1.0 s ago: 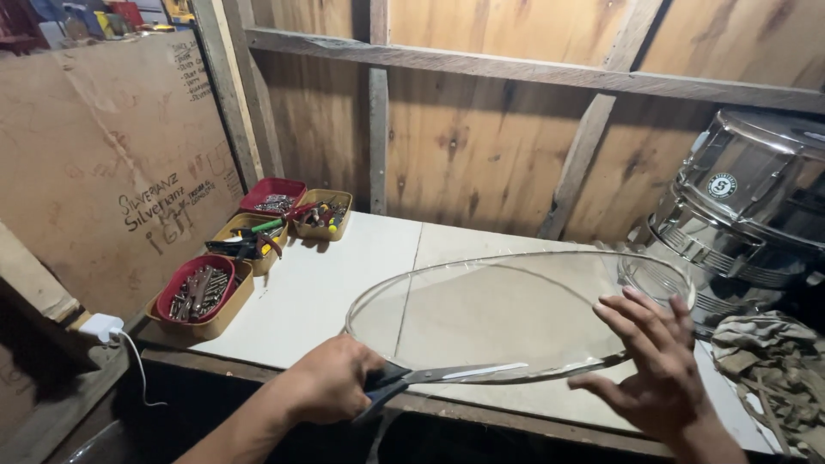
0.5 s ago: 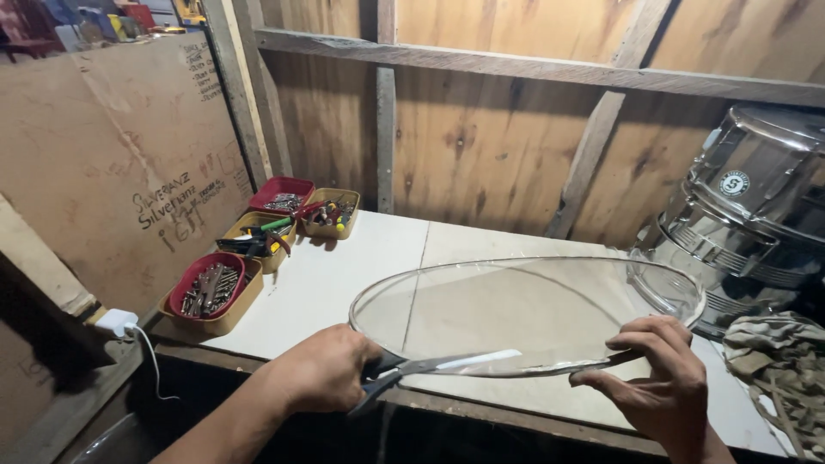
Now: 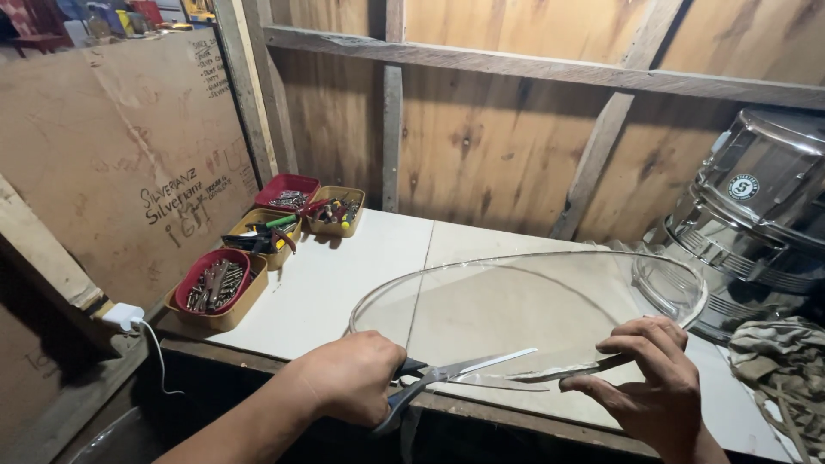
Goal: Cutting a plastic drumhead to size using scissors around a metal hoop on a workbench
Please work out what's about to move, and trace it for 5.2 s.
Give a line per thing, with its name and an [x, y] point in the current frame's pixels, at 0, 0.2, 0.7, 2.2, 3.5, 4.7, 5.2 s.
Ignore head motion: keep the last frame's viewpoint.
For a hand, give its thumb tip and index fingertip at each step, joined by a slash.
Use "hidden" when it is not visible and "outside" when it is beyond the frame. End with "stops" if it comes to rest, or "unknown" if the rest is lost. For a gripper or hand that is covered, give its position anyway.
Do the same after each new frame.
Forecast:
large dark-handled scissors: [436, 375] [438, 371] [442, 373] [443, 372] [454, 381] [460, 371] [455, 374]
clear plastic drumhead on metal hoop: [528, 317] [529, 318] [523, 313] [515, 314] [555, 325] [543, 317] [536, 316]
left hand: [379, 398]/[381, 390] [373, 387]/[379, 388] [388, 391]/[388, 386] [381, 389]/[384, 387] [402, 403]/[396, 392] [402, 392]/[401, 390] [396, 398]/[394, 396]
right hand: [560, 385]/[604, 354] [562, 384]/[607, 354] [548, 383]/[589, 351] [550, 384]/[591, 322] [579, 393]/[619, 354] [547, 378]/[584, 341] [527, 379]/[564, 340]

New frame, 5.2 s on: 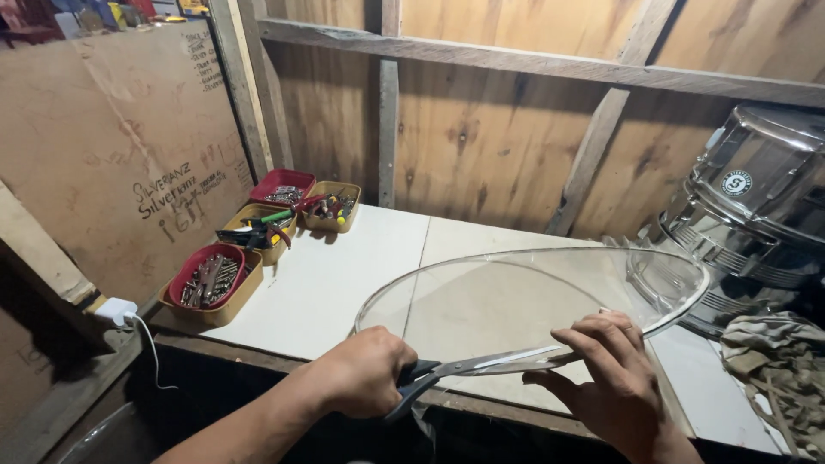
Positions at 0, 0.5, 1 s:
large dark-handled scissors: [451, 369] [412, 381] [423, 383]
clear plastic drumhead on metal hoop: [531, 311] [515, 325] [515, 322]
left hand: [392, 392]/[390, 391] [353, 401]/[355, 398] [371, 407]/[372, 391]
right hand: [522, 374]/[559, 334] [578, 403]/[595, 351] [566, 398]/[594, 358]

